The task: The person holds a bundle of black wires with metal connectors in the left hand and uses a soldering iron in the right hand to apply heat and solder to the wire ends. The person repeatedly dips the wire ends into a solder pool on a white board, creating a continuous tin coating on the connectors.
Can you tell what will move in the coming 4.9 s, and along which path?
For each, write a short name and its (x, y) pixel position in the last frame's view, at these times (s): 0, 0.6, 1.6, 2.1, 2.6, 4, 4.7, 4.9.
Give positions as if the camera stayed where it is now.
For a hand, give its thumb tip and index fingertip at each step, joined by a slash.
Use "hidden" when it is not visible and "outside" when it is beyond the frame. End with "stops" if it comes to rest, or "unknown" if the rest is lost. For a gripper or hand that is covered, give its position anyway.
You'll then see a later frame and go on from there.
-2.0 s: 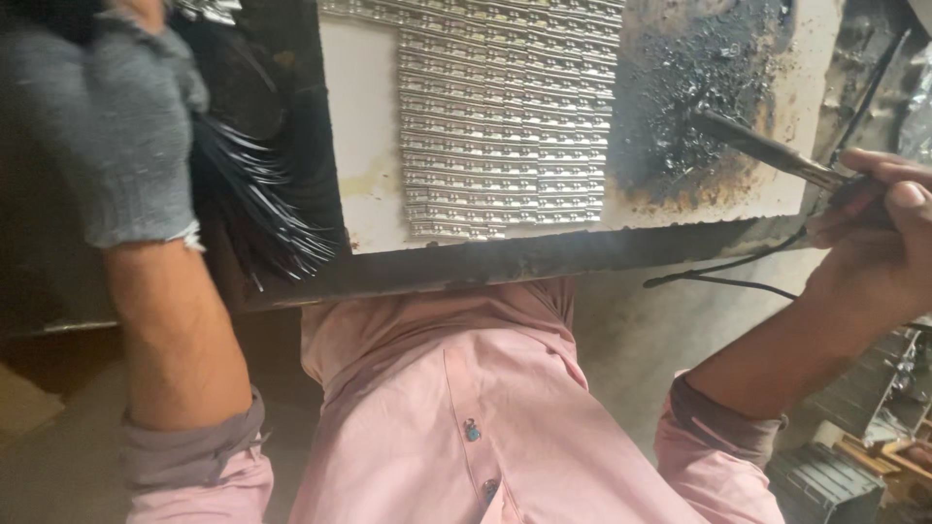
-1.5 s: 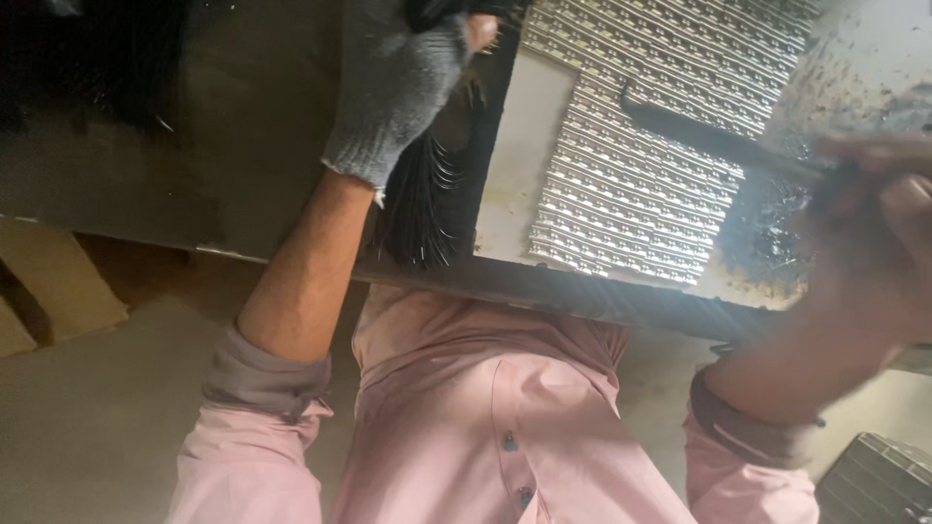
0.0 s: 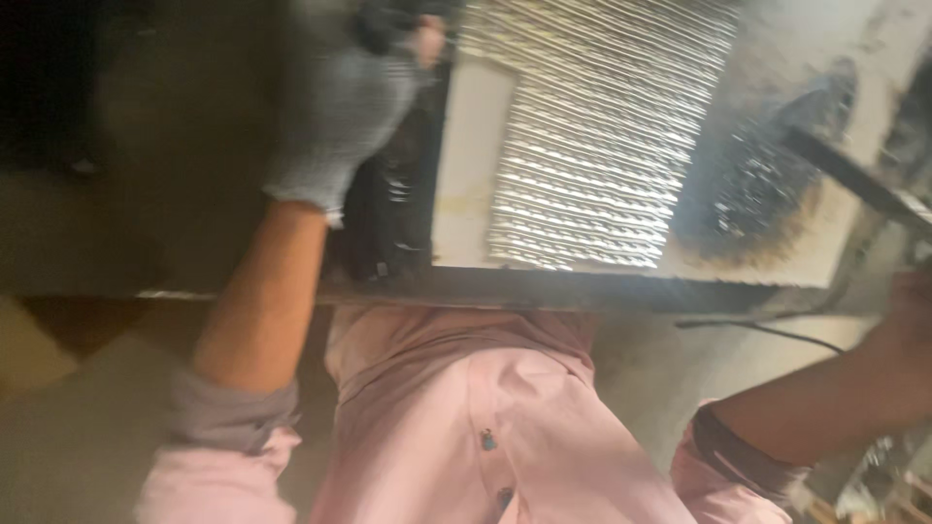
bundle of black wires: (393, 109) (366, 114) (400, 98) (409, 102) (416, 105) (385, 102) (432, 105) (429, 106)
soldering iron: (900, 215) (862, 237) (698, 108) (680, 64) (675, 68) (827, 226) (691, 97) (696, 95)
left hand: (422, 32)/(427, 31) (391, 27)/(397, 2) (475, 18)/(459, 5) unknown
right hand: outside/(928, 249) (909, 287)/(881, 266) (791, 121)/(756, 120) (745, 78)/(719, 74) (732, 92)/(709, 86) (868, 277)/(840, 265) (763, 126)/(742, 118) (763, 124)/(739, 113)

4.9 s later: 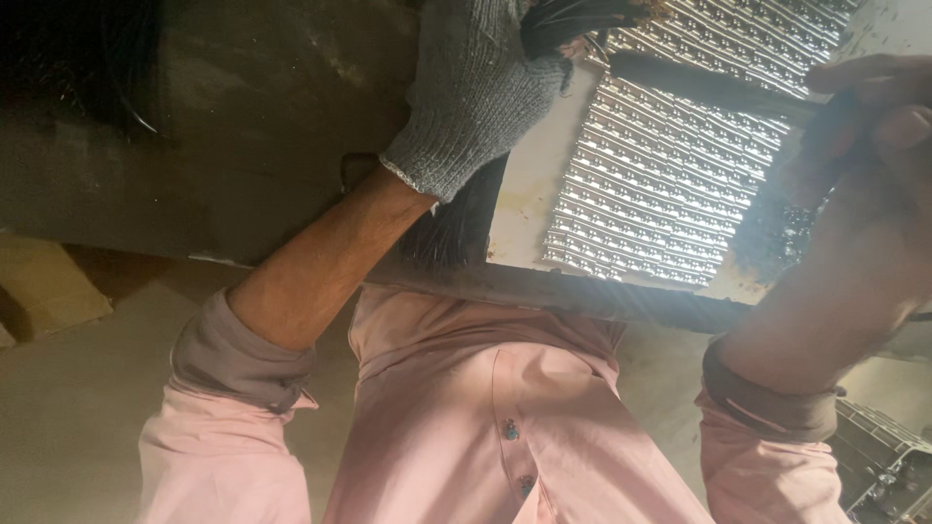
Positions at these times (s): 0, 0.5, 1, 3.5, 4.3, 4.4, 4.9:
bundle of black wires: (498, 95) (502, 93) (483, 85) (399, 387) (430, 216) (449, 242) (467, 254)
soldering iron: (801, 112) (790, 110) (905, 225) (921, 296) (877, 287) (818, 286) (723, 314)
left hand: (577, 31)/(567, 26) (577, 33)/(559, 29) (568, 18)/(564, 13) (401, 364)/(388, 334) (472, 196)/(467, 186) (504, 217)/(497, 207) (501, 245)/(504, 231)
right hand: (878, 154)/(848, 137) (888, 158)/(866, 127) outside outside outside/(909, 306) (912, 341)/(877, 315) (810, 339)/(794, 336)

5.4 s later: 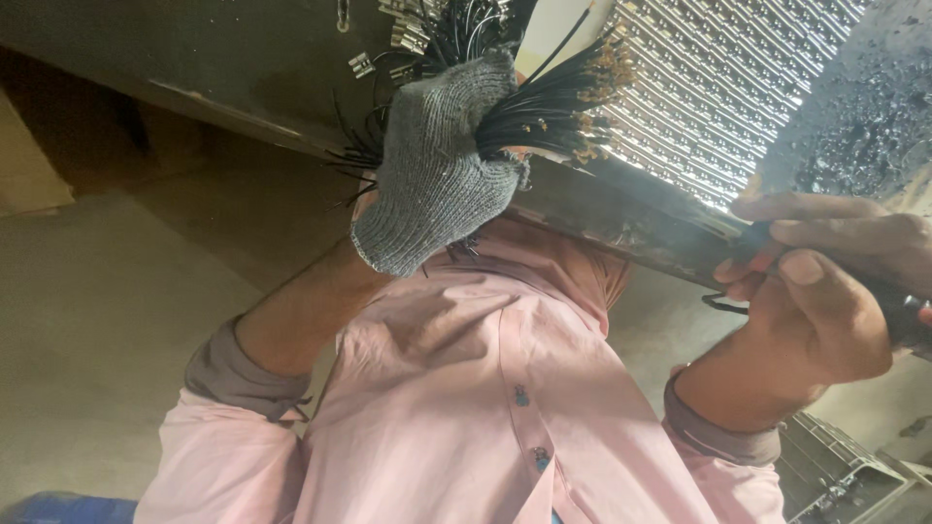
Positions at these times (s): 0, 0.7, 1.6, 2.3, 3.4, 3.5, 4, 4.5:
bundle of black wires: (473, 131) (481, 125) (428, 91) (469, 106) (437, 90) (388, 72) (443, 81) (466, 82)
soldering iron: (721, 230) outside (912, 247) (735, 214) outside outside (919, 247) (746, 198)
left hand: (529, 132)/(521, 102) (501, 125)/(502, 101) (493, 75)/(489, 52) (523, 107)/(518, 96) (468, 95)/(469, 81) (422, 75)/(411, 52) (500, 66)/(479, 43) (535, 71)/(517, 65)
right hand: (806, 261)/(791, 245) outside outside (837, 244)/(807, 238) outside outside outside (848, 233)/(823, 220)

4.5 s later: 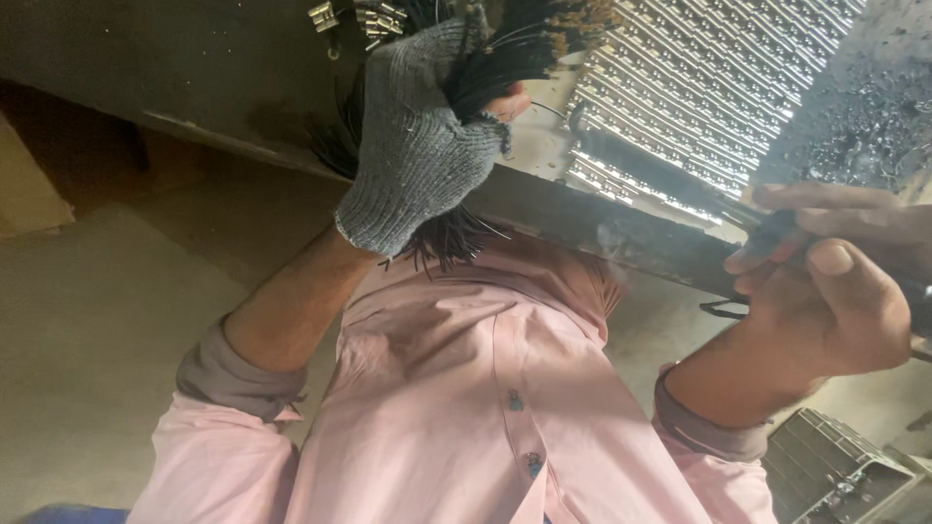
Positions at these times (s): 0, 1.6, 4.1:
bundle of black wires: (459, 105) (442, 95) (437, 84)
soldering iron: (735, 213) (877, 252) (914, 245)
left hand: (526, 93)/(508, 87) (501, 81)/(490, 54) (495, 75)/(487, 54)
right hand: (835, 248)/(811, 234) outside outside

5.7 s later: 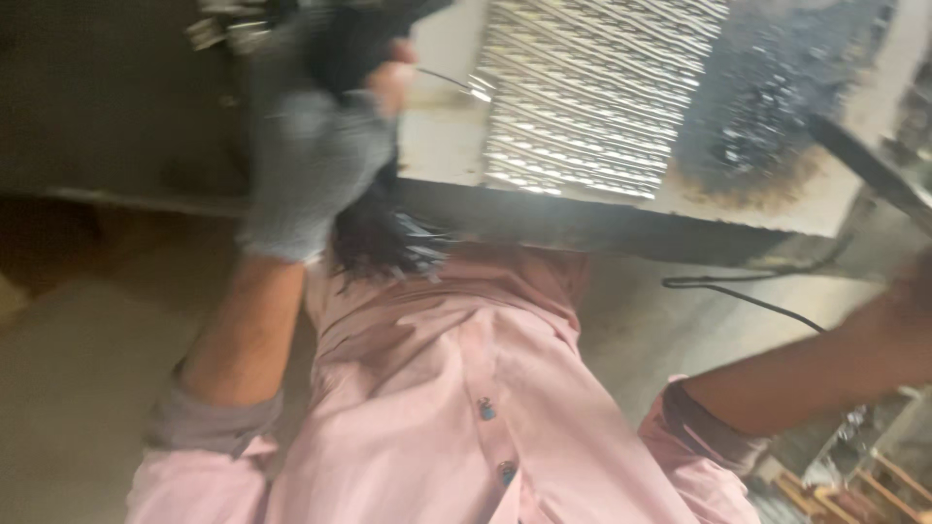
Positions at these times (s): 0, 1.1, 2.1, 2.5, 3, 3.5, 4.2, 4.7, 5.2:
bundle of black wires: (361, 95) (370, 95) (360, 91) (272, 103) (362, 84) (371, 85) (376, 79) (278, 119) (351, 56)
soldering iron: (906, 201) (694, 133) (894, 162) (874, 193) (719, 137) (698, 94) (730, 94) (880, 213) (827, 155)
left hand: (397, 71)/(394, 68) (436, 42)/(413, 48) (401, 53)/(398, 67) (299, 46)/(295, 49) (431, 25)/(412, 40) (457, 22)/(411, 12) (434, 19)/(409, 30) (315, 22)/(310, 65) (406, 21)/(396, 23)
right hand: outside (761, 150)/(771, 135) outside outside/(918, 218) (805, 170)/(776, 155) (787, 101)/(749, 93) (819, 129)/(794, 116) outside/(927, 233) (892, 237)/(863, 223)

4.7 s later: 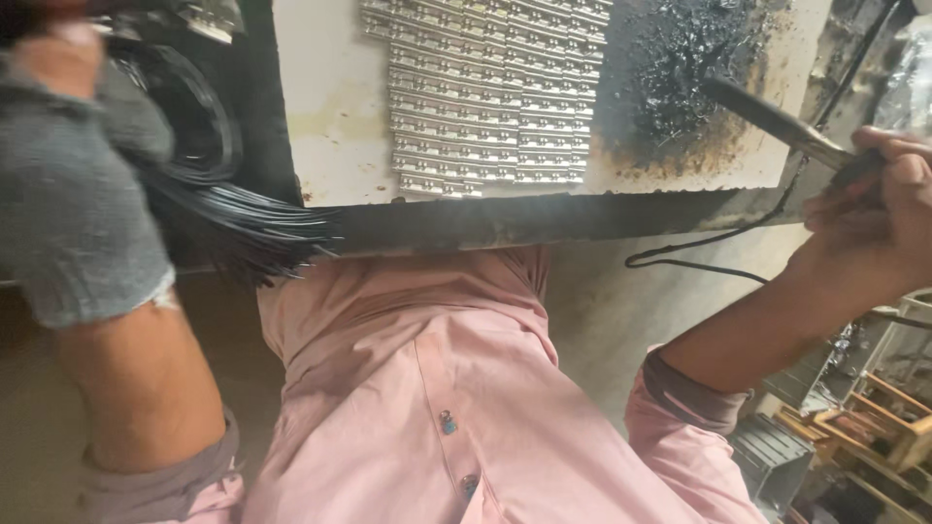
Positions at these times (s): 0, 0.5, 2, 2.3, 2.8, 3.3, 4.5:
bundle of black wires: (138, 160) (218, 72) (215, 60) (118, 116) (216, 63) (239, 54) (162, 66)
soldering iron: (827, 151) (769, 98) (842, 131) (811, 151) (766, 114) (606, 23) (832, 139)
left hand: (152, 41)/(166, 91) (271, 22)/(264, 27) (246, 11)/(241, 9) (131, 9)/(108, 20) outside/(256, 53) outside outside/(192, 10)
right hand: (905, 177)/(875, 166) (843, 174)/(813, 164) (921, 171)/(886, 154) (910, 178)/(868, 169) (847, 166)/(803, 151) (709, 10)/(680, 21) (915, 169)/(888, 158)

